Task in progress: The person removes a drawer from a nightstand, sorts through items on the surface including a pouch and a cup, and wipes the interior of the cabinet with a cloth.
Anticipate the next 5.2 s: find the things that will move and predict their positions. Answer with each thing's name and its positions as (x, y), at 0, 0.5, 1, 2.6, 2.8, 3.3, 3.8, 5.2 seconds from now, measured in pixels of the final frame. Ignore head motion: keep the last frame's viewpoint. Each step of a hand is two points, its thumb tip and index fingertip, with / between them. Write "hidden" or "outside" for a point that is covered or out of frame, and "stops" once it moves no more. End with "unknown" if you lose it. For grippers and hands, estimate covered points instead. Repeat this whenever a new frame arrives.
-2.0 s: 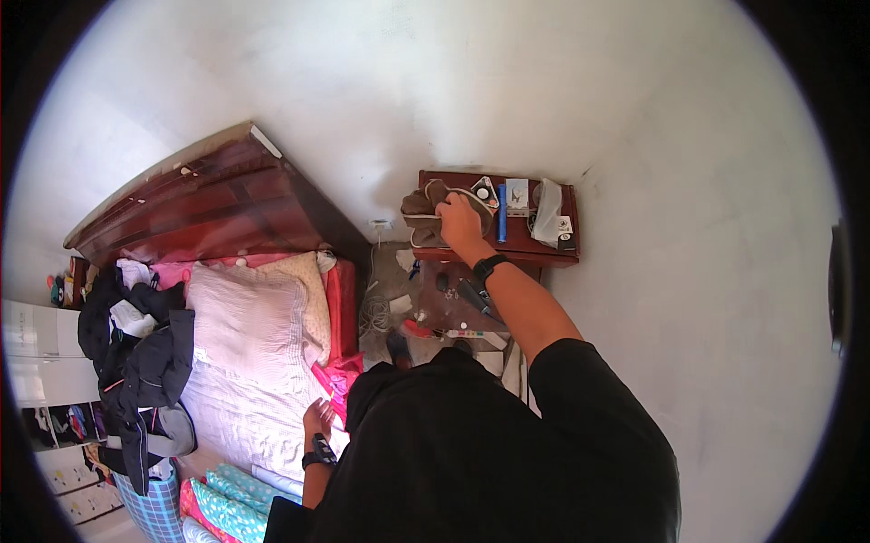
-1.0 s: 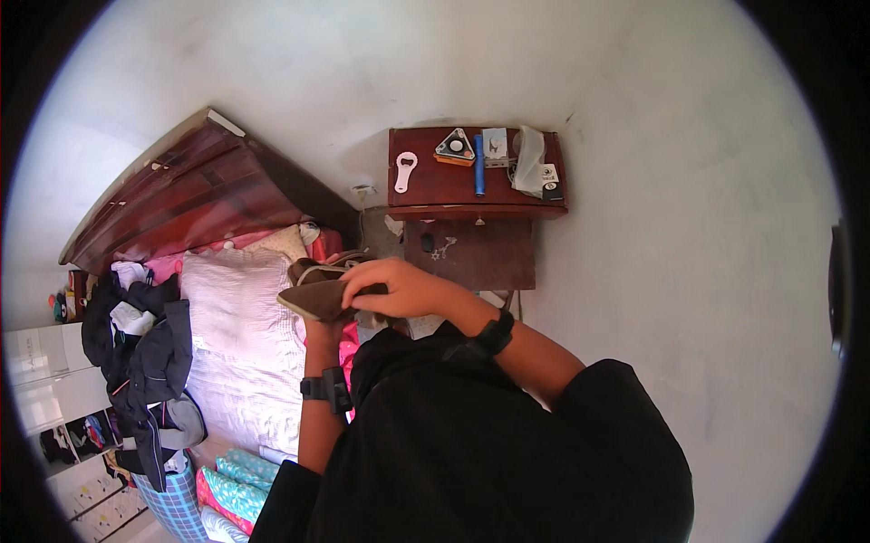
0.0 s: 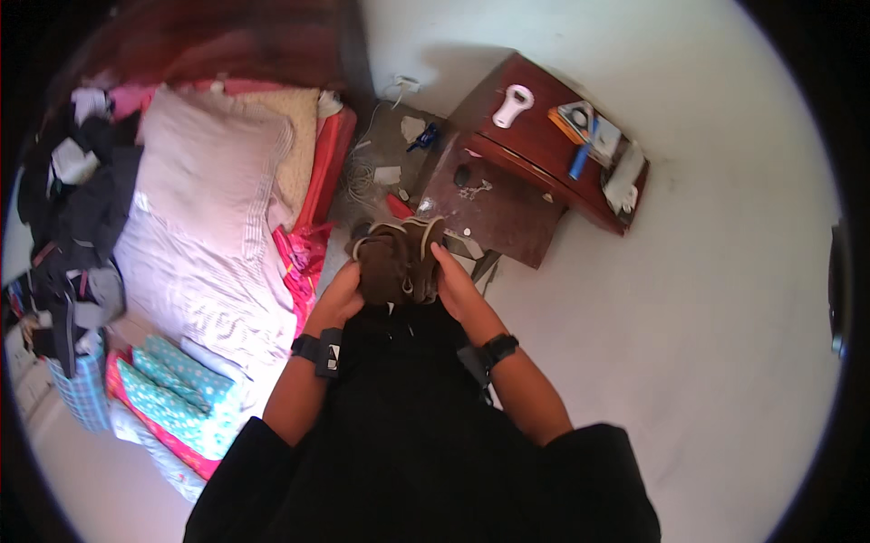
brown cloth with beige trim: (397, 261) (434, 274) (431, 291) (417, 278) (412, 287) (418, 290) (434, 286) (530, 267)
small black oval case: (462, 175) (462, 175) (462, 175) (541, 129) (545, 122) stops
bunch of metal keys: (470, 191) (470, 191) (470, 191) (470, 191) (470, 191) (481, 206) (540, 188) (551, 137)
small pink trinket: (485, 185) (485, 185) (490, 153) hidden hidden hidden hidden hidden
left hand: (379, 256)/(388, 244) (436, 280)/(415, 264) (429, 288)/(421, 278) (411, 283)/(408, 275) (406, 287)/(405, 279) (413, 288)/(414, 281) (425, 281)/(432, 277) (475, 255)/(485, 245)
right hand: (436, 240)/(419, 238) (452, 247)/(449, 254) (496, 156)/(504, 153) (545, 156)/(554, 150) (491, 200)/(502, 190) (472, 208)/(482, 198) (537, 186)/(542, 176) (542, 260)/(542, 252)

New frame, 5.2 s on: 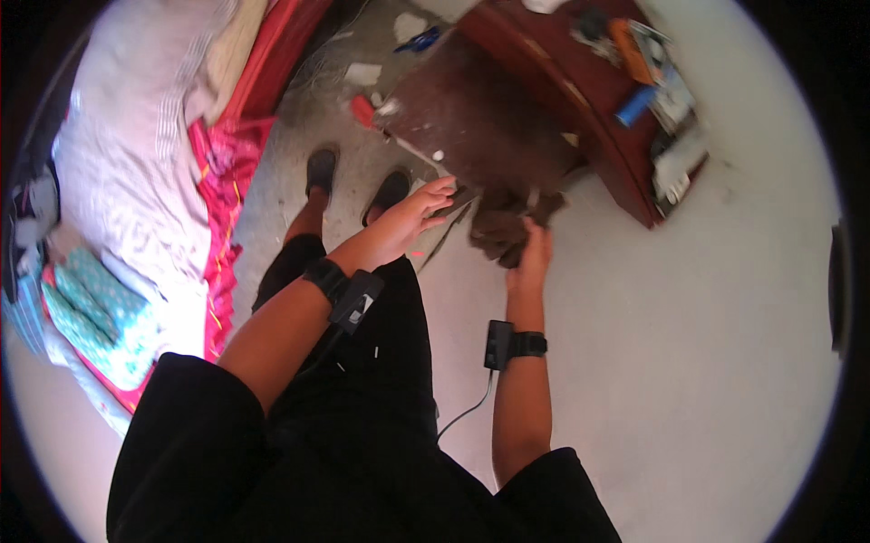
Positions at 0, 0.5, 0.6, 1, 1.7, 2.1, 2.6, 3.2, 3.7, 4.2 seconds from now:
brown cloth with beige trim: (510, 221) (541, 187) (546, 186) (571, 171) (568, 88) (546, 53) (462, 84) (393, 172) (444, 212) (575, 132)
left hand: (436, 189)/(454, 177) (373, 133)/(378, 127) (373, 124)/(376, 119) (485, 211)/(500, 198) (527, 87)/(534, 73) (481, 53)/(481, 35) (443, 110)/(428, 85) (369, 176)/(363, 157) (412, 182)/(415, 167) (567, 137)/(575, 118)
right hand: (528, 217)/(531, 207) (532, 159)/(571, 170) (538, 161)/(573, 174) (577, 144)/(586, 149) (552, 64)/(549, 70) (512, 68)/(518, 64) (416, 109)/(418, 96) (379, 180)/(378, 164) (474, 226)/(476, 205) (576, 131)/(582, 122)

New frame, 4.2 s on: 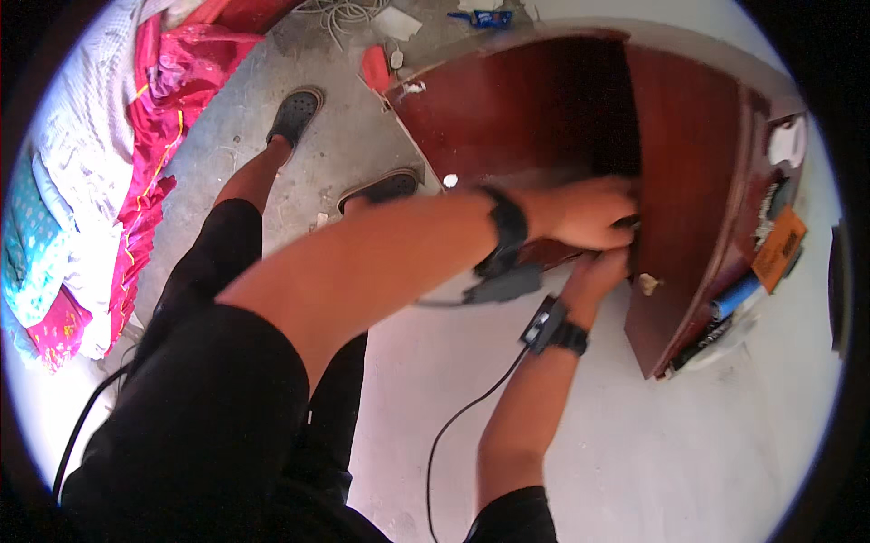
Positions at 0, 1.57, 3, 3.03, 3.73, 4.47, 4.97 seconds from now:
brown cloth with beige trim: (625, 224) (434, 186) (560, 209) (559, 209) (497, 252) (360, 78) (305, 178)
left hand: (620, 233)/(637, 211) (412, 182)/(455, 175) (561, 202)/(575, 191) (558, 205)/(573, 194) (478, 250)/(507, 249) (332, 90)/(361, 58) (297, 143)/(314, 127)
right hand: (625, 222)/(631, 209) (417, 197)/(447, 182) (555, 213)/(579, 201) (552, 218)/(576, 205) (470, 254)/(502, 251) (349, 107)/(377, 69) (329, 185)/(344, 134)

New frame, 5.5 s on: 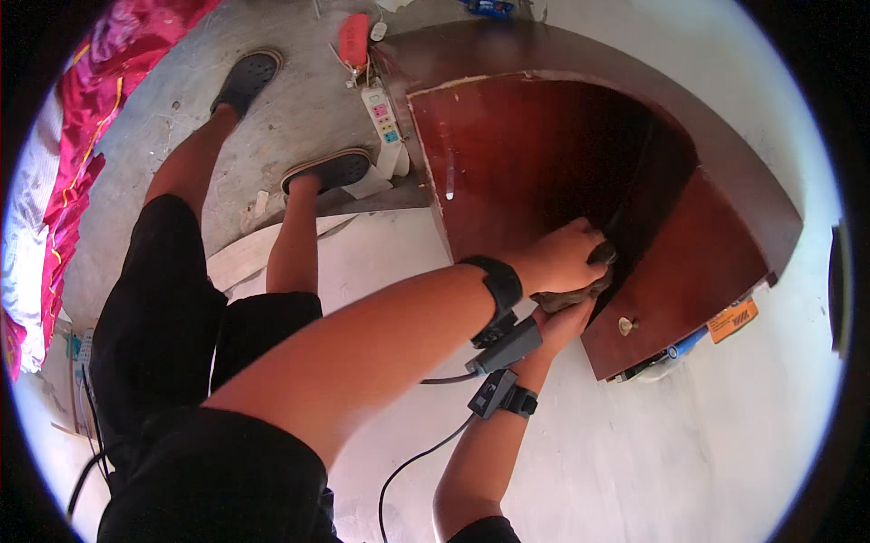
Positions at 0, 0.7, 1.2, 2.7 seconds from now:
brown cloth with beige trim: (582, 278) (621, 239) (629, 191) (371, 252)
left hand: (604, 269)/(603, 243) (604, 274)/(608, 267) (622, 225)/(622, 222) (365, 286)/(383, 208)
right hand: (589, 286)/(597, 267) (596, 274)/(600, 268) (608, 230)/(611, 221) (383, 277)/(387, 245)

